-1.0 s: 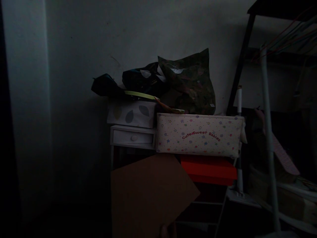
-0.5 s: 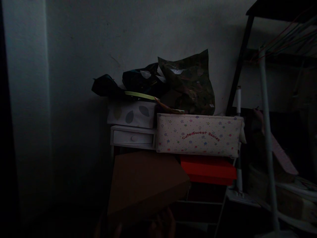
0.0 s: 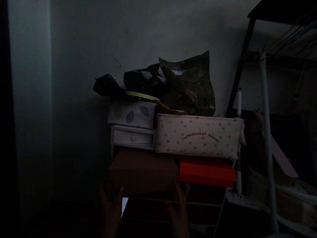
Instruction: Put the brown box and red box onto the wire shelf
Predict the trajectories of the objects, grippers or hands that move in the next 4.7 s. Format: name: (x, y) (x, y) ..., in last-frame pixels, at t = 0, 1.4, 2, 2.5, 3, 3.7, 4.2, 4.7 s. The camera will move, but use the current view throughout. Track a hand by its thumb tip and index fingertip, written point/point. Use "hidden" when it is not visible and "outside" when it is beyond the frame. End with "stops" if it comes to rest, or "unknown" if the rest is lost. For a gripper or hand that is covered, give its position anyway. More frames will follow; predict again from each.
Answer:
brown cardboard box: (143, 172) (147, 166) stops
left hand: (121, 185)/(101, 181) (135, 178)/(124, 166) (158, 202)/(159, 189) (156, 202)/(149, 190) (168, 191)/(161, 183) (160, 197)/(169, 185) (166, 204)/(170, 188) (165, 200)/(168, 187)

